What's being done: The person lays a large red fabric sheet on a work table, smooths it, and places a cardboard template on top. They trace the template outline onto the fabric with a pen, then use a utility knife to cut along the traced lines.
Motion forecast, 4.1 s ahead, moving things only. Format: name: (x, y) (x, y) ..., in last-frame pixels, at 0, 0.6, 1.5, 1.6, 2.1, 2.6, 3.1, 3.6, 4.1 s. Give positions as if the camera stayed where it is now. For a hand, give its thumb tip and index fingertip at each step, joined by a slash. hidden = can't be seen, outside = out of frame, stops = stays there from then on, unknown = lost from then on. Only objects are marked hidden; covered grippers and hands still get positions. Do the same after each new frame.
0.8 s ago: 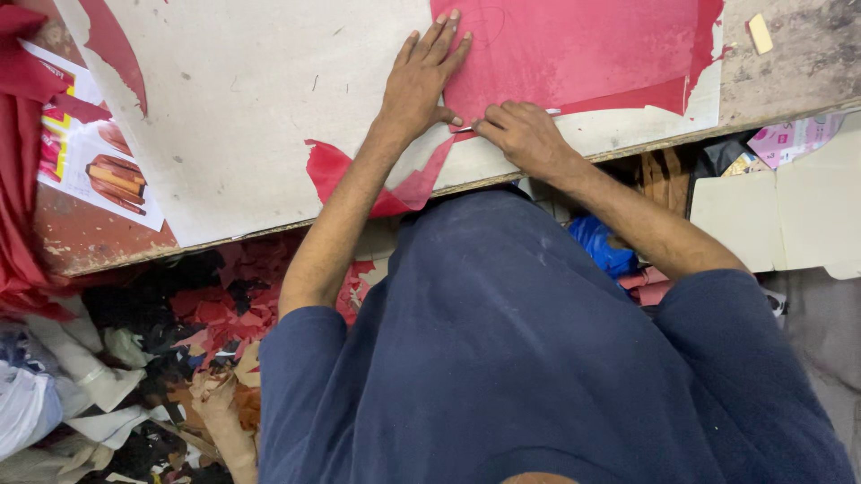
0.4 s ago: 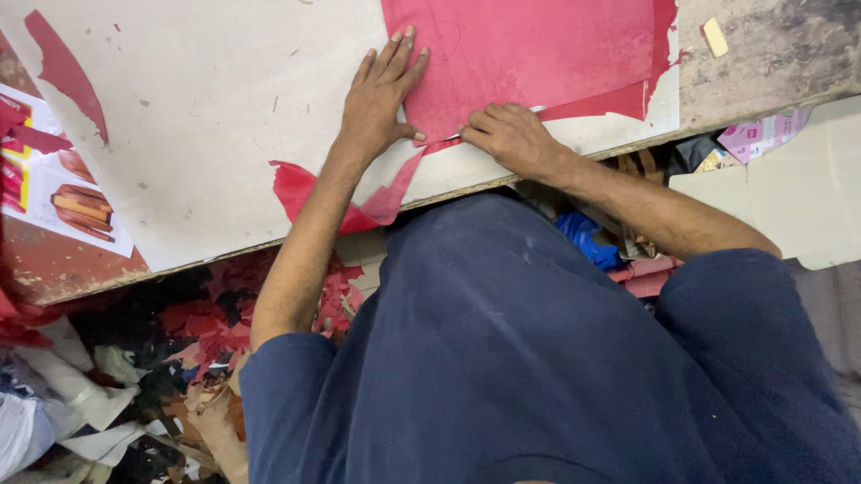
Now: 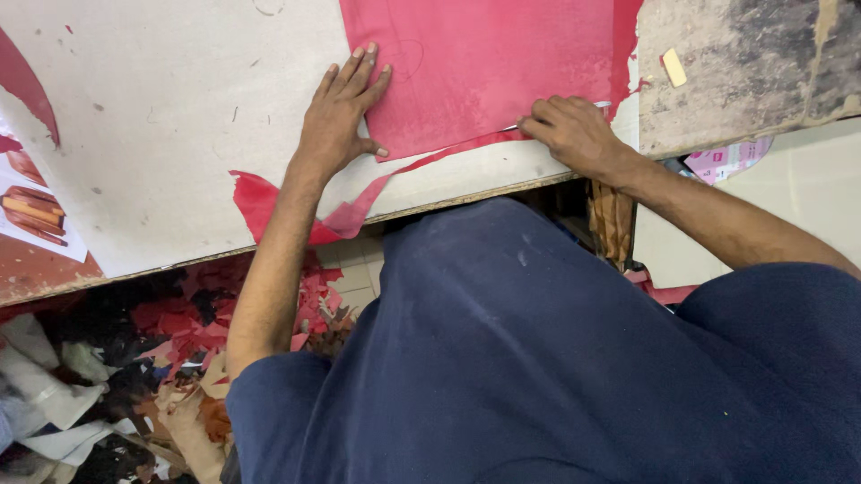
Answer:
slim metal utility knife: (552, 117) (656, 93) (660, 42) outside outside (598, 120) (640, 144) outside outside
left hand: (382, 161)/(390, 67) (377, 163)/(385, 68) (486, 98)/(490, 3) (551, 57)/outside (576, 54)/outside (570, 62)/outside (581, 54)/outside (359, 3)/outside (365, 38)/outside
right hand: (540, 123)/(530, 124) (649, 101)/(645, 95) (657, 45)/(662, 22) outside outside (590, 120)/(597, 100) (639, 150)/(629, 133) outside outside

